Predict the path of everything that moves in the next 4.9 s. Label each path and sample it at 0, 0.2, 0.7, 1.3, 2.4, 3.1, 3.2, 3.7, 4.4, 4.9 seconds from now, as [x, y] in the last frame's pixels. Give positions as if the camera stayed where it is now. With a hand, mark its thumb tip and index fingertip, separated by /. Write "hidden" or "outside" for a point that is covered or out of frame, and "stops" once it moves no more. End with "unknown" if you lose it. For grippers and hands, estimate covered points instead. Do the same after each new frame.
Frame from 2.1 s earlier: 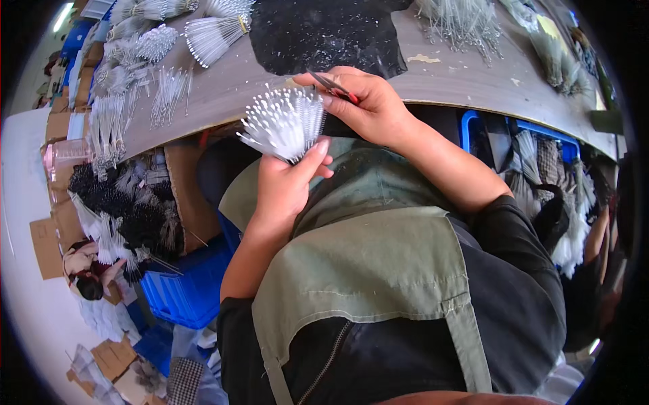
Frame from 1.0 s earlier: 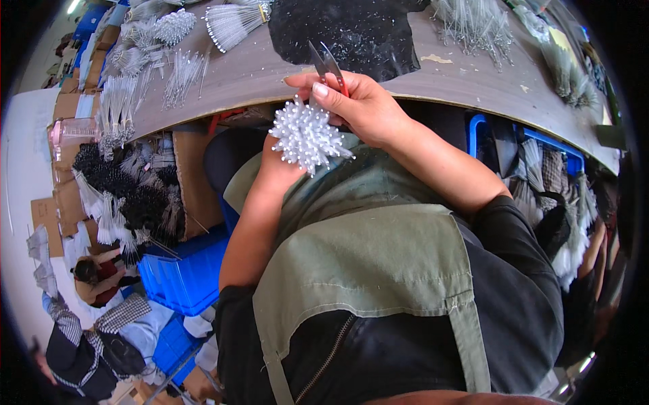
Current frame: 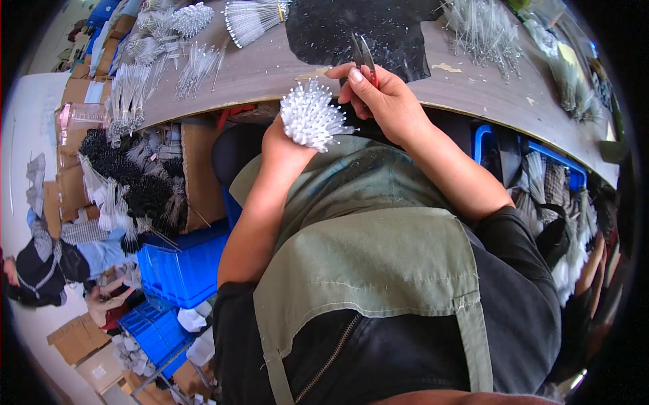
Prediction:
bundle of thin white wire brushes: [310, 117] [308, 116] [299, 110] [321, 124] [297, 130] [311, 124] [315, 123] [316, 120] [326, 118] [323, 115]
red-handled thread snips: [366, 63] [371, 73] [366, 108] [373, 104] [348, 67] [366, 71] [372, 77] [379, 66] [396, 79] [398, 81]
left hand: [326, 130]/[312, 102] [305, 125]/[291, 107] [275, 126]/[266, 98] [336, 152]/[313, 127] [313, 149]/[316, 144] [325, 141]/[326, 132] [327, 139]/[327, 130] [315, 134]/[325, 127] [323, 133]/[325, 118] [318, 126]/[319, 112]
right hand: [351, 73]/[332, 78] [348, 86]/[337, 88] [337, 130]/[337, 122] [349, 107]/[349, 102] [335, 97]/[324, 92] [353, 99]/[352, 101] [342, 101]/[350, 96] [371, 106]/[363, 88] [375, 106]/[360, 102] [361, 103]/[361, 102]

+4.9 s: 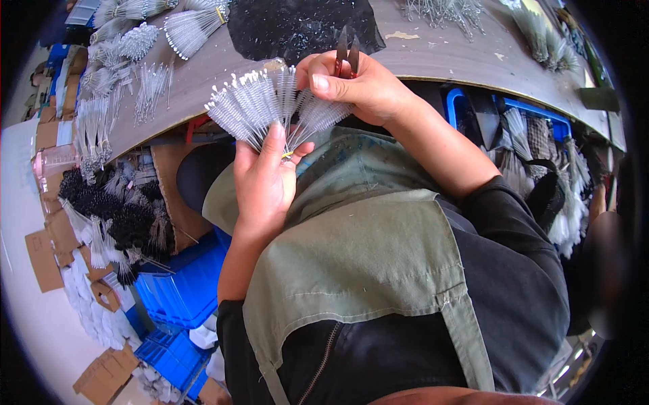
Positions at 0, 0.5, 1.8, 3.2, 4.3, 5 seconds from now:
bundle of thin white wire brushes: [274, 111] [274, 111] [242, 110] [279, 119] stops
red-handled thread snips: [347, 59] [344, 57] [343, 79] [340, 54] [350, 62] [342, 43]
left hand: [271, 124]/[272, 109] [270, 128]/[272, 115] [237, 127]/[244, 118] [261, 134]/[263, 112] [284, 133]/[270, 115] [282, 129]/[267, 115]
right hand: [309, 91]/[312, 89] [308, 91]/[310, 84] [304, 111]/[305, 111] [312, 103]/[316, 90] [315, 94]/[307, 81] [359, 34]/[337, 47]

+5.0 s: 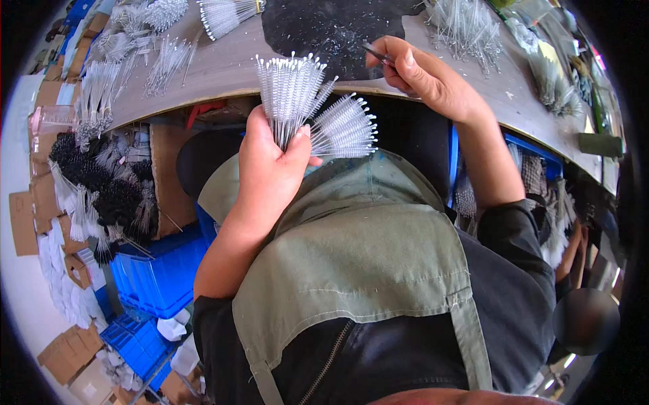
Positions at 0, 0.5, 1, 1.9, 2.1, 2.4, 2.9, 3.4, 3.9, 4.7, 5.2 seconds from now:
bundle of thin white wire brushes: [308, 113] [328, 114] [329, 115] [330, 114] [330, 114] [329, 114] [322, 116] stops
red-handled thread snips: [383, 58] hidden hidden hidden hidden hidden hidden [355, 51] [359, 58] [371, 76] [380, 73]
left hand: [306, 126]/[292, 110] [320, 135]/[305, 110] [320, 136]/[304, 110] [320, 133]/[306, 108] [318, 133]/[305, 108] [319, 134]/[305, 108] [313, 130]/[303, 108] [311, 130]/[306, 107] [309, 134]/[307, 109] [301, 122]/[304, 106] [309, 126]/[300, 106]
right hand: [405, 54]/[374, 60] [372, 117]/[391, 110] [363, 121]/[396, 113] [364, 119]/[391, 110] [364, 119]/[390, 110] [363, 118]/[388, 109] [374, 92]/[381, 94] [328, 79]/[331, 75] [331, 92]/[325, 77] [335, 99]/[337, 88] [340, 104]/[339, 88]

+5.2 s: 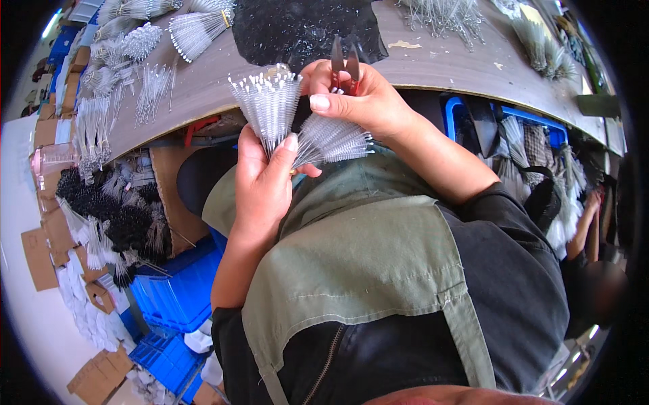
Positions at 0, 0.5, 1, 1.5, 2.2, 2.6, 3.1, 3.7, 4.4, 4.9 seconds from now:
bundle of thin white wire brushes: [295, 126] [291, 125] [290, 122] [313, 141] [316, 154] [317, 158] [328, 157] [345, 175] [305, 172] [305, 180]
red-handled thread snips: [346, 69] [342, 69] [341, 70] [330, 65] [369, 99] [378, 109] [404, 121] [397, 108] [365, 197] [330, 146]
left hand: [287, 135]/[277, 115] [275, 138]/[271, 119] [271, 137]/[267, 117] [292, 147]/[288, 125] [313, 164]/[297, 132] [304, 159]/[294, 140] [327, 171]/[303, 146] [329, 167]/[324, 141] [299, 133]/[302, 118] [312, 157]/[309, 132]
right hand: [309, 109]/[308, 92] [313, 115]/[313, 94] [317, 116]/[308, 91] [296, 92]/[308, 94] [335, 135]/[351, 124] [344, 145]/[332, 123] [375, 146]/[362, 147] [382, 118]/[357, 136] [339, 197]/[326, 166] [302, 146]/[293, 140]

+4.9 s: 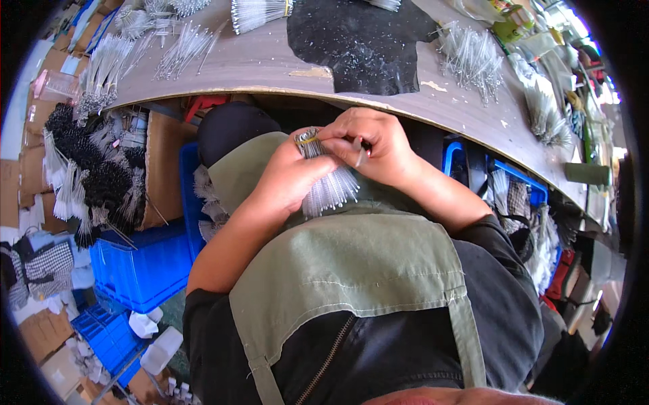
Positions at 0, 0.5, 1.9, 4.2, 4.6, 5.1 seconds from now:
bundle of thin white wire brushes: [324, 177] [331, 186] [216, 256] hidden hidden hidden
red-handled thread snips: [360, 152] [336, 181] [401, 42] hidden hidden hidden
left hand: [335, 159]/[338, 136] [346, 168]/[340, 164] [232, 247]/[231, 249] unknown
right hand: [333, 145]/[328, 136] [339, 158]/[332, 148] [378, 51]/[372, 52] unknown

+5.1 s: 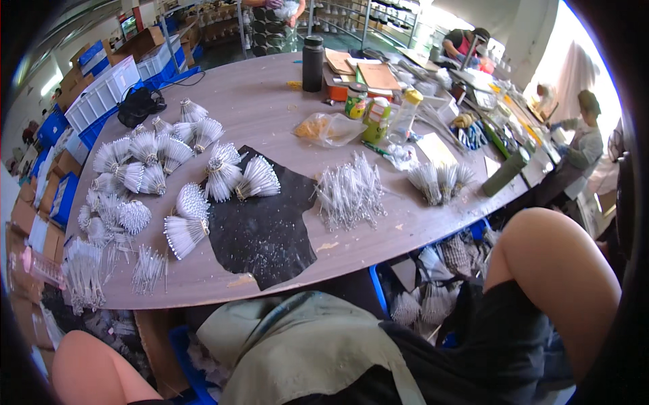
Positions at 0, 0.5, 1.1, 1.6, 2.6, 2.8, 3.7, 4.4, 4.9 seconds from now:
red-handled thread snips: hidden [380, 216] [336, 230] [335, 235] [251, 228] [252, 240] hidden [280, 231] [277, 238]
bundle of thin white wire brushes: [258, 179] [258, 179] [265, 181] [258, 179] [250, 252] [251, 257] [242, 256] [264, 277] [268, 274]
left hand: [66, 373]/[67, 378] [198, 203]/[190, 182] [271, 204]/[249, 179] [262, 202]/[248, 177] [273, 251]/[249, 222] [265, 247]/[253, 226] [270, 271]/[259, 245] [284, 314]/[289, 271] [283, 312]/[293, 273]

